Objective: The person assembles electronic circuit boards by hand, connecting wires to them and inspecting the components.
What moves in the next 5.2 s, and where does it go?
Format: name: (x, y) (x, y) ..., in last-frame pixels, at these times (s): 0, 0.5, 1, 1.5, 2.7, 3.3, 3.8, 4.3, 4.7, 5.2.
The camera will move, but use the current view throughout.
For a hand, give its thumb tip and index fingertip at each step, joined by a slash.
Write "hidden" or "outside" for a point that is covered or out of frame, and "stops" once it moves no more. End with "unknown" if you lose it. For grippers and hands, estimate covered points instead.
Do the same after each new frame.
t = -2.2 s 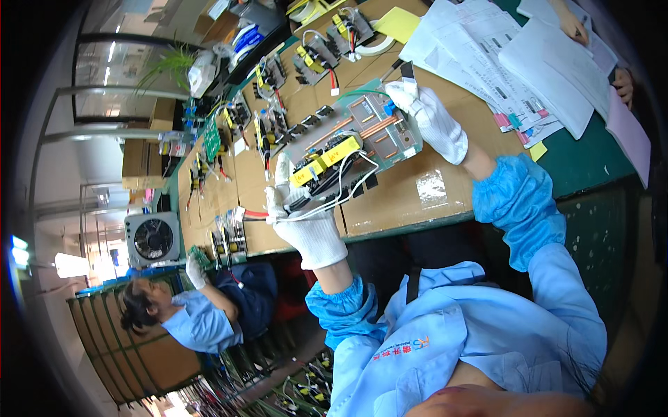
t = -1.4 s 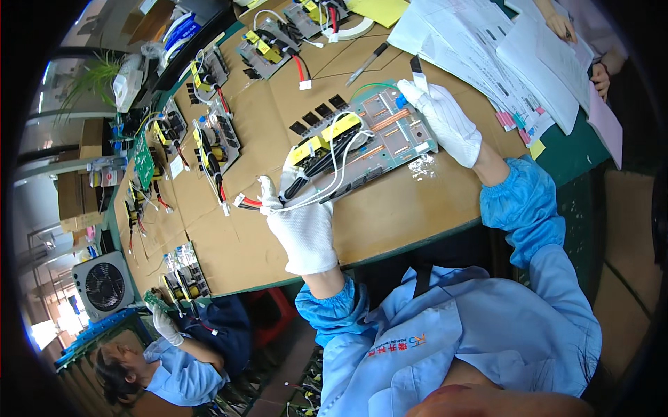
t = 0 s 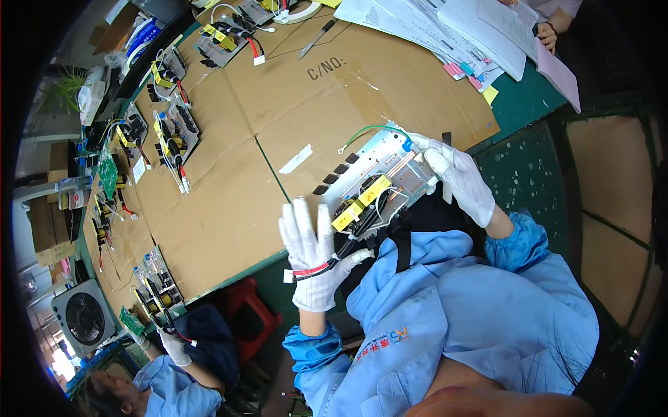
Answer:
circuit board with green ground wire: (374, 186) (376, 188) (376, 193) (373, 199) (370, 201) (372, 199) (343, 144) (341, 141) (334, 132) (323, 122)
small flat brush: (447, 156) hidden hidden hidden (442, 194) (445, 185) hidden hidden hidden hidden
left hand: (373, 252)/(321, 204) (357, 223)/(317, 201) (341, 226)/(320, 206) (339, 224)/(321, 206) (345, 231)/(330, 207) (338, 228)/(326, 205) (308, 170)/(308, 174) (305, 166)/(301, 165) (288, 164)/(293, 166) (295, 157)/(301, 174)
right hand: (430, 153)/(414, 139) (450, 171)/(430, 160) (438, 166)/(424, 157) (436, 173)/(426, 163) (425, 200)/(419, 173) (422, 189)/(417, 169) (405, 117)/(400, 108) (402, 119)/(396, 107) (391, 126)/(388, 96) (453, 143)/(441, 127)

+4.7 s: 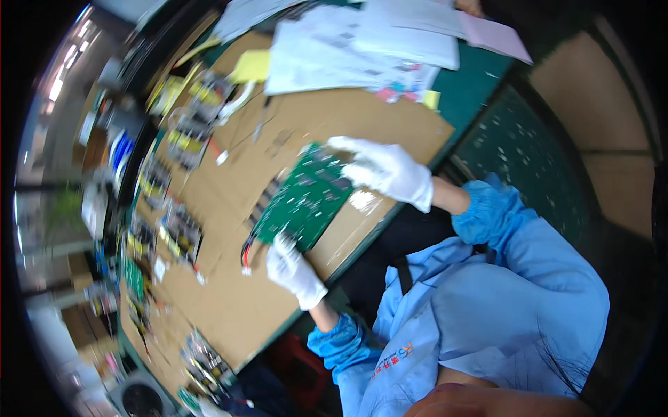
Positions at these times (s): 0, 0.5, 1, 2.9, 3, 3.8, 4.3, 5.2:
circuit board with green ground wire: (305, 198) (284, 202) (282, 237) (273, 197) (266, 202) (263, 206) (257, 209) (375, 202)
green speckled stacking tray: (527, 162) (527, 162) (527, 162) (520, 185) (514, 180) (524, 184) (580, 147) (591, 139)
left hand: (278, 237)/(285, 235) (282, 229)/(294, 240) (285, 225)/(294, 230) (253, 239)/(244, 232) (249, 243)/(241, 236) (243, 254)/(240, 244) (242, 248)/(237, 240) (321, 249)/(316, 238)
right hand: (348, 176)/(337, 148) (411, 165)/(397, 153) (396, 186)/(381, 174) (493, 225)/(486, 221) (489, 222)/(483, 218) (503, 230)/(498, 232) (613, 190)/(594, 181) (524, 101)/(505, 94)

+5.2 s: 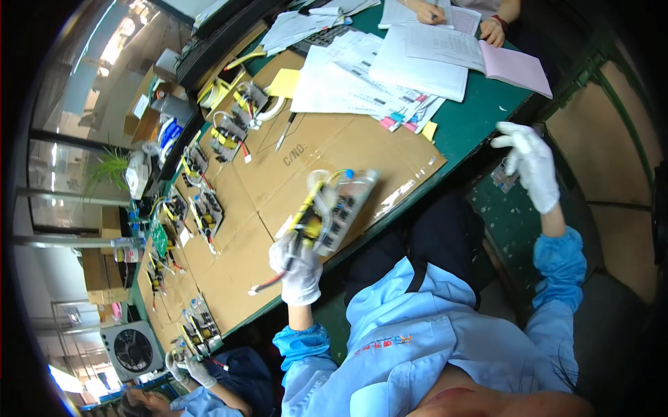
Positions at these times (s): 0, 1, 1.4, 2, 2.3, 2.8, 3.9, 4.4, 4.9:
circuit board with green ground wire: (334, 212) (230, 271) (196, 287) (601, 281) (586, 256) (570, 201) (584, 180) stops
circuit board with yellow ground wire: (204, 321) (204, 321) (202, 310) (266, 184) (502, 175) (565, 215) (531, 147) (529, 152) (540, 150)
left hand: (311, 246)/(306, 235) (206, 318)/(194, 321) (204, 311)/(198, 319) (244, 212)/(232, 182) (483, 182)/(482, 161) (540, 211)/(556, 197) (525, 152)/(513, 144) (517, 153)/(510, 141) (534, 154)/(520, 154)
right hand: (520, 137)/(505, 130) (341, 211)/(313, 192) (394, 245)/(397, 213) (567, 254)/(558, 260) (542, 247)/(538, 248) (537, 219)/(537, 229) (521, 158)/(522, 159) (541, 150)/(539, 154) (543, 154)/(544, 151)

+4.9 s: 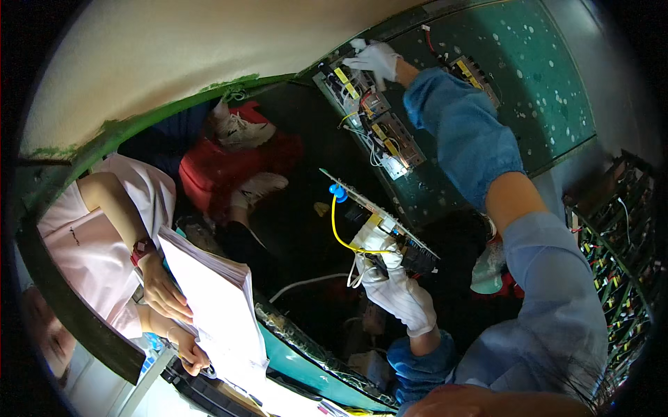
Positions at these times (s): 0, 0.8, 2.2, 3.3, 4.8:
circuit board with green ground wire: (473, 78) (473, 84) (380, 68) (391, 68) (391, 68)
circuit board with yellow ground wire: (381, 224) (393, 220) (402, 218) (463, 181) (431, 48)
left hand: (393, 265)/(381, 236) (391, 254)/(384, 233) (408, 250)/(402, 226) (447, 217)/(445, 186) (518, 209)/(505, 180)
right hand: (351, 57)/(345, 49) (457, 85)/(467, 70) (376, 70)/(391, 60) (482, 214)/(458, 177) (421, 50)/(441, 44)

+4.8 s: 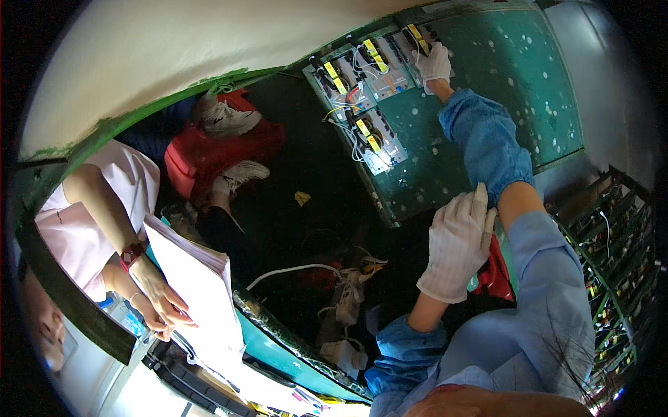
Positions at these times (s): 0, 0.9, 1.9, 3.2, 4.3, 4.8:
left hand: (491, 213)/(480, 185) (468, 201)/(462, 181) (444, 197)/(440, 178) (454, 197)/(447, 179) (425, 183)/(422, 179) (438, 389)/(418, 376)
right hand: (411, 51)/(431, 46) (381, 111)/(376, 97) (356, 123)/(371, 110) (389, 55)/(402, 43) (428, 138)/(432, 121) (446, 168)/(442, 162)

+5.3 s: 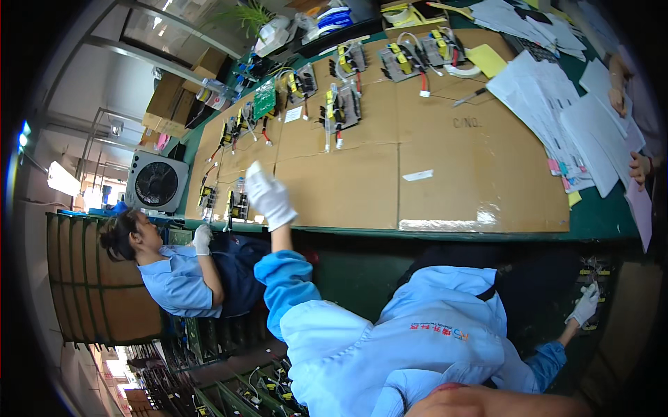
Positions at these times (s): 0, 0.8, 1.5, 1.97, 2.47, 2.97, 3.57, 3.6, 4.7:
circuit board with yellow ground wire: (238, 201) (259, 196) (569, 270) (580, 333) (560, 370) (568, 362) (571, 354) (572, 355) (577, 356)
small flat brush: hidden hidden (563, 338) (557, 360) hidden hidden hidden hidden hidden
left hand: (271, 174)/(258, 162) (256, 204)/(252, 213) (531, 244)/(552, 249) (561, 307)/(588, 321) (593, 239)/(615, 237) (591, 233)/(607, 219) (588, 227)/(604, 209) (588, 226)/(604, 209) (592, 238)/(607, 227)
right hand: (594, 287)/(595, 284) (618, 259)/(622, 248) (531, 303)/(564, 276) (550, 325)/(567, 319) (556, 369)/(551, 366) (568, 361)/(562, 368) (572, 352)/(567, 359) (572, 352)/(567, 360) (534, 326)/(535, 326)

